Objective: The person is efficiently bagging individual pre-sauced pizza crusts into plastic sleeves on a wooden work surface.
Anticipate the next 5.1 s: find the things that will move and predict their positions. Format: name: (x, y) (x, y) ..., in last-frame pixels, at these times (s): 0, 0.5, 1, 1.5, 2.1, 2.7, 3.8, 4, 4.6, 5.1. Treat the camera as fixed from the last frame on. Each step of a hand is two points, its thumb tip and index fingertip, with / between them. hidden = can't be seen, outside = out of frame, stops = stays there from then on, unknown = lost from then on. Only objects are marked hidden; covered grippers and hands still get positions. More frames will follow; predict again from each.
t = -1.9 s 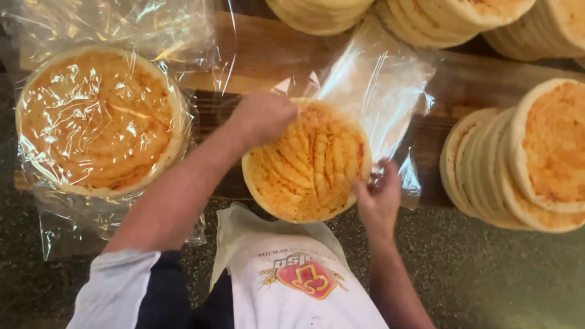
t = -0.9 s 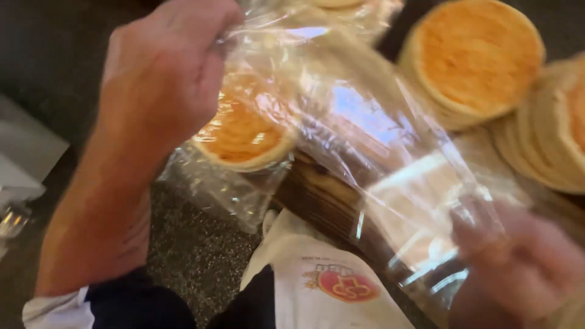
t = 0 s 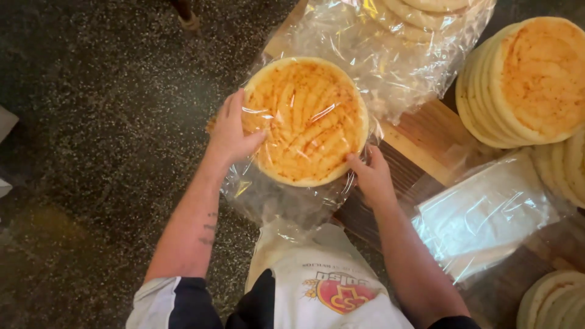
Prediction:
clear plastic bag: (300, 144) (293, 128) stops
clear plastic bag: hidden hidden (423, 192) (424, 194) (422, 198) (426, 200) (505, 208) (463, 189) (484, 198) (404, 168)
left hand: (268, 137)/(246, 90) (422, 210)/(438, 176) (461, 239)/(476, 227) (484, 260)/(484, 256) (493, 262)/(478, 251) (483, 266)/(468, 251) (565, 254)/(557, 246) (477, 206)/(486, 203) (470, 162)/(477, 160) (392, 210)/(404, 191)
right hand: (347, 154)/(357, 146) (470, 253)/(500, 254) (481, 264)/(509, 260) (498, 249)/(489, 252) (482, 254)/(481, 261) (488, 260)/(486, 270) (547, 260)/(572, 259) (505, 250)/(507, 264) (554, 248)/(557, 252) (554, 144)/(568, 128)

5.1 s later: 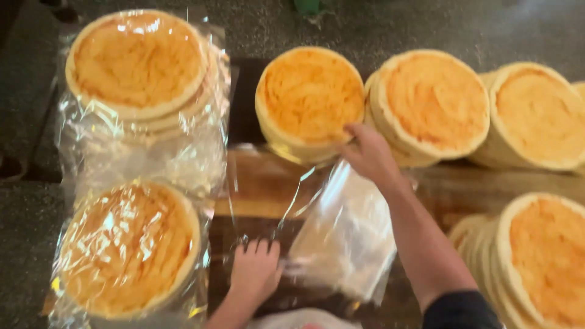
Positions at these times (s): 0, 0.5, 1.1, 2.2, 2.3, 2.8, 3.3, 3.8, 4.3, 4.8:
sauced pizza crust: (313, 96) (310, 99) (379, 263) (299, 244) (275, 216) (133, 233) stops
clear plastic bag: (279, 215) (274, 220) (283, 213) (296, 242) (271, 237) (124, 288) (138, 250) stops
clear plastic bag: hidden hidden hidden hidden hidden hidden hidden hidden (396, 224) (383, 228)
stack of clear plastic bags: (349, 233) (349, 233) (349, 233) (349, 233) (349, 233) (349, 233) (349, 233) (364, 213) (389, 218) (380, 223)
left hand: (277, 267)/(276, 243) (305, 284)/(294, 261) (302, 221)/(303, 227) (222, 267)/(213, 271) (165, 233)/(161, 235) outside/(17, 295) (119, 268)/(67, 248) (355, 277)/(362, 249) (394, 266)/(393, 253) (379, 308)/(383, 261)
right hand: (339, 147)/(342, 127) (331, 75)/(345, 62) (419, 297)/(443, 248) (368, 277)/(360, 272) (368, 254)/(361, 243) (219, 298)/(220, 288) (284, 250)/(285, 235) (400, 252)/(401, 249) (384, 278)/(404, 252) (380, 280)/(391, 274)

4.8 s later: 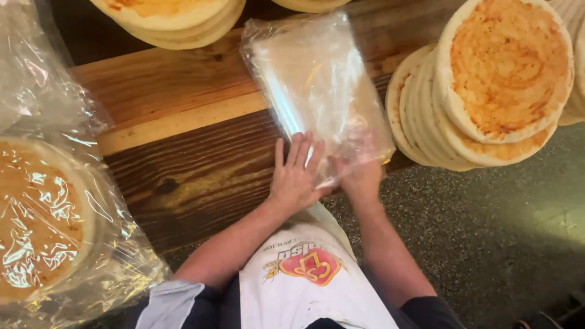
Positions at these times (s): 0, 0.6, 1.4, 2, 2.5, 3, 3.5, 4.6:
clear plastic bag: (324, 105) (325, 103) (305, 102) (220, 133) (228, 95) (234, 108) (220, 128) (195, 136)
stack of clear plastic bags: (315, 101) (321, 84) (319, 100) stops
left hand: (332, 188)/(324, 142) (322, 167)/(335, 137) (251, 90)/(256, 80) (214, 86)/(212, 91) (286, 60)/(268, 48) (296, 160)/(278, 133) (247, 103)/(251, 104) (197, 176)/(201, 174)
right hand: (333, 159)/(343, 150) (324, 166)/(322, 149) (324, 118)/(324, 59) (289, 153)/(319, 78) (319, 116)/(318, 131) (314, 136)/(323, 141) (321, 156)/(334, 144) (277, 148)/(272, 118)

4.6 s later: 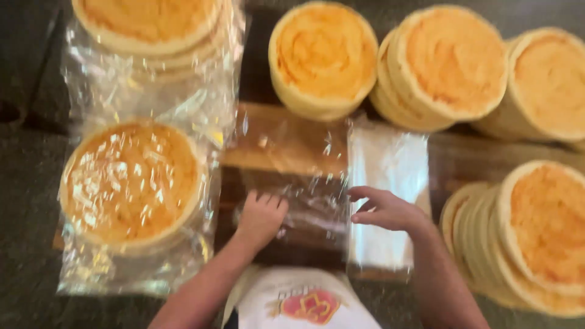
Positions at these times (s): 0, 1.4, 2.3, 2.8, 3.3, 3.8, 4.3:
sauced pizza crust: (324, 53) (352, 273) (309, 208) (259, 196) (206, 183) (149, 169) (131, 180)
clear plastic bag: (288, 178) (291, 173) (304, 190) (261, 192) (215, 193) (165, 195) (134, 200)
left hand: (274, 208)/(279, 208) (304, 184)/(302, 188) (245, 234)/(240, 252) unknown
right hand: (350, 213)/(350, 189) (382, 268)/(384, 248) (368, 250)/(360, 251) unknown

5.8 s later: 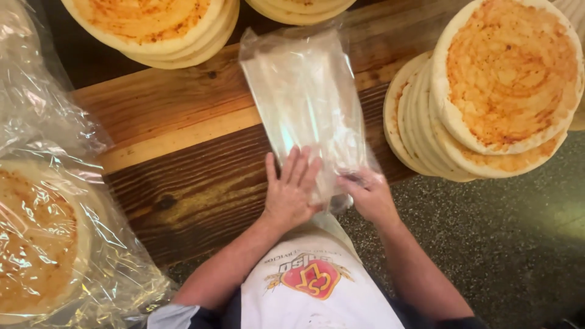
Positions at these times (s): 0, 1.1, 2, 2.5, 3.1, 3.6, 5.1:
clear plastic bag: (315, 123) (363, 150) (441, 149) (296, 135) (267, 166) (237, 157) (160, 201)
stack of clear plastic bags: (303, 114) (335, 122) (336, 117) (280, 213) (336, 113) (336, 100) (311, 128)
left hand: (326, 200)/(322, 157) (299, 176)/(286, 146) (304, 180)/(278, 141) (164, 189)/(177, 188) (209, 84)/(208, 88) (161, 62)/(140, 35) outside
right hand: (327, 187)/(331, 178) (401, 246)/(401, 229) outside unknown

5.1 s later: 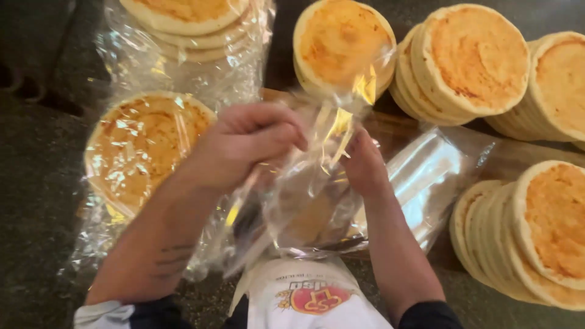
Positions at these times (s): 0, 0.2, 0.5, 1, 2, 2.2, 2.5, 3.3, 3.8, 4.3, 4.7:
sauced pizza crust: (346, 44) (346, 44) (346, 44) (346, 44) (346, 44) (346, 44) (346, 44) (346, 44) (344, 48) (352, 19) (462, 192)
clear plastic bag: (315, 178) (320, 152) (302, 153) (322, 174) (316, 169) (318, 175) (326, 173) (318, 181) (319, 166) (315, 174) (316, 175)
clear plastic bag: (256, 196) (188, 144) (181, 149) (182, 136) (152, 174) stops
left hand: (290, 129)/(299, 129) (172, 85)/(182, 87) (167, 75)/(173, 80) (292, 80)/(294, 83) (349, 196)/(348, 197) (317, 148)/(321, 154) (363, 206)/(362, 191) (292, 194)/(305, 188) (311, 197)/(308, 183) (314, 203)/(320, 193) (327, 171)/(324, 174)
right hand: (347, 141)/(341, 130) (344, 120)/(317, 110) (338, 137)/(330, 134) (380, 188)/(380, 185) (356, 196)/(359, 213) (368, 210)/(374, 221) (377, 190)/(384, 185) (365, 204)/(364, 186) (373, 25)/(388, 2) (393, 10)/outside (509, 200)/(523, 189)

